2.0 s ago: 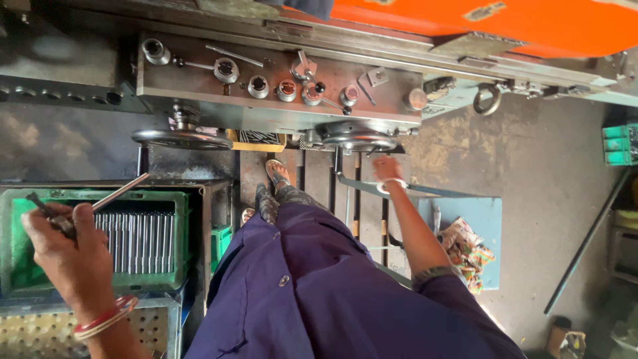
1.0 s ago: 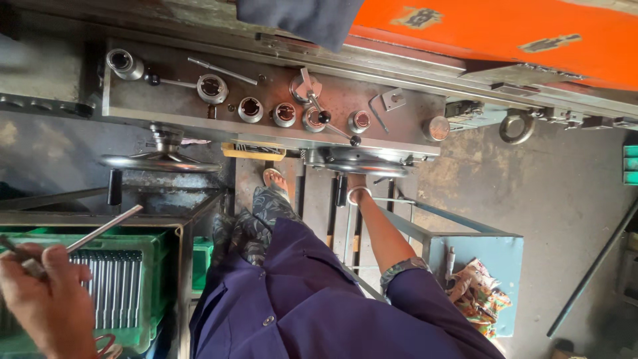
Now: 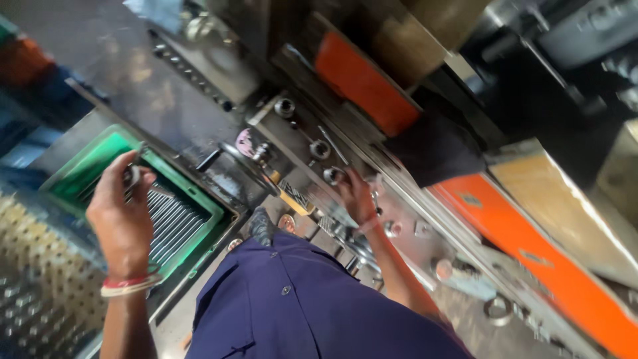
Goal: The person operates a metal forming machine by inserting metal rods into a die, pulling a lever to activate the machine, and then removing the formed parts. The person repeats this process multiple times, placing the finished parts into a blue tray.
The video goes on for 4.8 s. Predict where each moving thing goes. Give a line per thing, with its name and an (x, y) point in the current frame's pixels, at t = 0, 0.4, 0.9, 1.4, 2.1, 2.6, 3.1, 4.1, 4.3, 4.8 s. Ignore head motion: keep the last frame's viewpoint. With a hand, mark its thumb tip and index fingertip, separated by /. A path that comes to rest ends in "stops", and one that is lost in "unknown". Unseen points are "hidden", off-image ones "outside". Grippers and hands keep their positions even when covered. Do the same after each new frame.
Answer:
blue crate with perforated rod tray: (45, 279) (45, 279) (45, 279) (45, 279) (45, 279) (45, 279) (118, 236) (24, 277) (53, 258) (27, 270)
steel rod: (133, 179) (162, 209) (150, 235) (127, 258) (125, 219) (147, 234) hidden hidden hidden hidden
metal driving clamp: (133, 172) (130, 182) (120, 188) (119, 202) (36, 221) outside hidden hidden hidden hidden
left hand: (149, 173)/(132, 154) (139, 180)/(133, 173) (119, 167)/(132, 188) (112, 183)/(123, 205) (10, 205)/(44, 216) outside unknown
right hand: (343, 177)/(342, 172) (297, 146)/(286, 134) (165, 177)/(175, 194) (124, 208)/(140, 208) (143, 217)/(137, 210) (135, 243)/(139, 237) (139, 326)/(137, 321) (61, 357)/(61, 343) (135, 331)/(130, 319) (158, 286)/(160, 281)

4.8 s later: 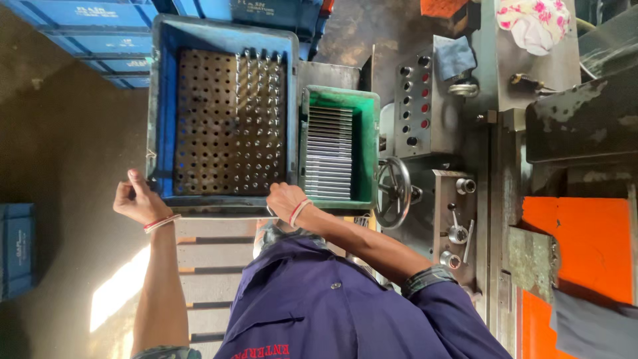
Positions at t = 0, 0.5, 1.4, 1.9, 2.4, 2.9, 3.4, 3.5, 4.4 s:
blue crate with perforated rod tray: (225, 115) (228, 124) (238, 125) stops
steel rod: hidden hidden (354, 150) (404, 195) (388, 196) (390, 219) (372, 234) (371, 235) (384, 239)
metal driving clamp: hidden (140, 174) (343, 161) (391, 176) (378, 166) (380, 202) (368, 222) (368, 223) (382, 226)
left hand: (120, 157)/(139, 182) (104, 161)/(131, 180) (334, 136)/(349, 143) (395, 159)/(404, 171) (399, 169)/(395, 158) (393, 196)/(380, 208) (384, 220)/(363, 225) (383, 219)/(361, 223) (400, 217)/(378, 225)
right hand: (275, 204)/(277, 201) (282, 204)/(286, 197) (340, 174)/(337, 169) (417, 212)/(421, 215) (396, 216)/(393, 219) (386, 237)/(390, 229) (373, 253)/(378, 240) (369, 253)/(376, 240) (378, 257)/(386, 247)

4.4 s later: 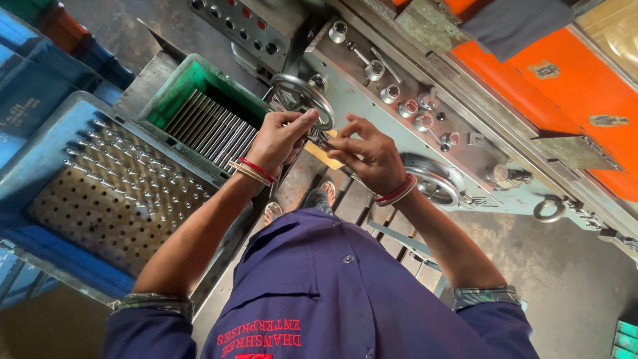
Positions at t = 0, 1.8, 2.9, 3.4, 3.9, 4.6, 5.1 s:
steel rod: (321, 140) hidden outside outside outside outside hidden
metal driving clamp: (311, 133) hidden hidden outside outside outside hidden
left hand: (313, 111)/(308, 135) outside outside outside outside outside unknown
right hand: (330, 157)/(327, 144) outside outside unknown

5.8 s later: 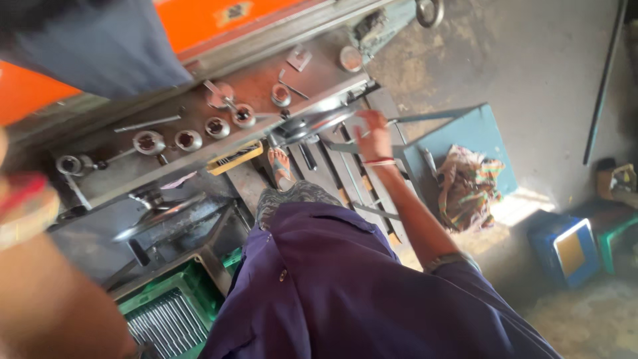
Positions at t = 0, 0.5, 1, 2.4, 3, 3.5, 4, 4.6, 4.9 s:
steel rod: hidden (53, 301) (115, 302) (184, 346) (193, 347) (198, 349) (201, 347) (208, 329) (211, 330)
metal driving clamp: hidden outside (51, 328) outside outside outside outside (144, 358) (148, 358)
micrometer: (431, 165) (355, 187) (213, 228) outside outside outside outside outside outside
left hand: (6, 80)/(30, 81) (17, 277)/outside (49, 321)/(69, 331) outside/(141, 354) outside/(149, 356) outside outside (143, 348)/(170, 342) (147, 349)/(173, 342)
right hand: (360, 125)/(359, 108) (422, 152)/(430, 153) (235, 170)/(222, 168) (155, 284)/(136, 284) (164, 282)/(152, 279) (169, 278)/(160, 277) (180, 271)/(164, 280) (187, 266)/(173, 273) (194, 261)/(180, 268)

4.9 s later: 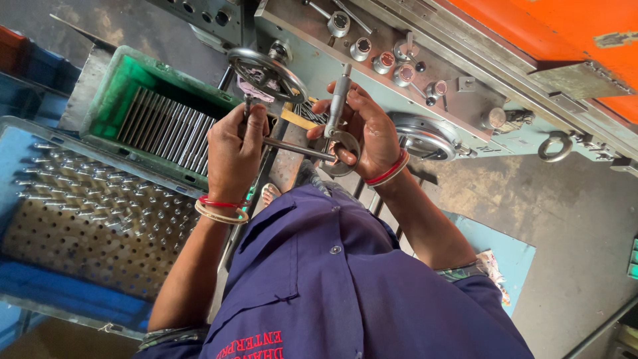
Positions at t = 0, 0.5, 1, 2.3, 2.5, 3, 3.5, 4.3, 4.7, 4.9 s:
steel rod: (297, 150) (299, 152) (319, 153) (318, 154) (317, 154) (324, 155) (330, 159) (328, 160) (294, 139) (228, 116)
metal driving clamp: (245, 115) (249, 116) (270, 120) (271, 121) (271, 121) (278, 122) (285, 120) (280, 125) (235, 118) (165, 91)
micrometer: (338, 118) (337, 118) (324, 111) (319, 113) (319, 113) (325, 116) (325, 116) (325, 119) (365, 135) (410, 177)
left hand: (260, 105)/(263, 129) (263, 108)/(265, 122) (284, 114)/(287, 127) (283, 114)/(288, 139) (283, 114)/(288, 138) (290, 115)/(294, 125) (296, 119)/(299, 123) (291, 117)/(294, 127) (243, 96)/(250, 108) (180, 85)/(187, 101)
right hand: (356, 91)/(334, 88) (360, 89)/(336, 90) (352, 84)/(322, 79) (344, 85)/(321, 86) (346, 86)/(321, 86) (353, 89)/(328, 84) (353, 90)/(326, 81) (356, 89)/(329, 86) (385, 122)/(362, 115) (423, 163)/(414, 157)

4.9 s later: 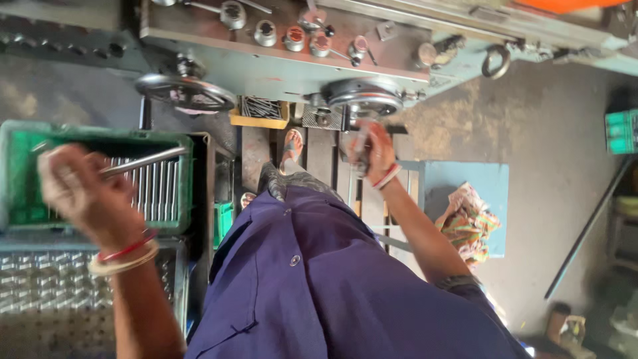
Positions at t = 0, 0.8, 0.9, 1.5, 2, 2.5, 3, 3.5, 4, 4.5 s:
steel rod: (142, 162) (69, 177) (65, 175) (90, 151) (90, 147) (84, 156) (105, 142) (122, 130) (115, 138) (82, 145)
metal driving clamp: (55, 165) (6, 204) (4, 205) hidden hidden (33, 192) hidden hidden hidden (45, 190)
micrometer: (360, 148) (438, 186) (445, 189) (445, 189) (445, 189) (445, 189) (445, 189) (445, 189) (445, 189) hidden
left hand: (67, 153)/(89, 164) (6, 194)/(31, 202) (5, 195)/(32, 208) (42, 165)/(66, 174) (38, 159)/(67, 179) (24, 175)/(61, 194) (69, 165)/(97, 181) (96, 148)/(120, 164) (85, 152)/(111, 169) (49, 163)/(68, 177)
right hand: (370, 127)/(361, 124) (422, 155)/(428, 147) (386, 141)/(388, 139) (332, 111)/(332, 114) (333, 125)/(335, 130) (338, 120)/(343, 124) (336, 134)/(343, 143) (341, 136)/(343, 141) (365, 117)/(361, 117) (371, 35)/(372, 35)

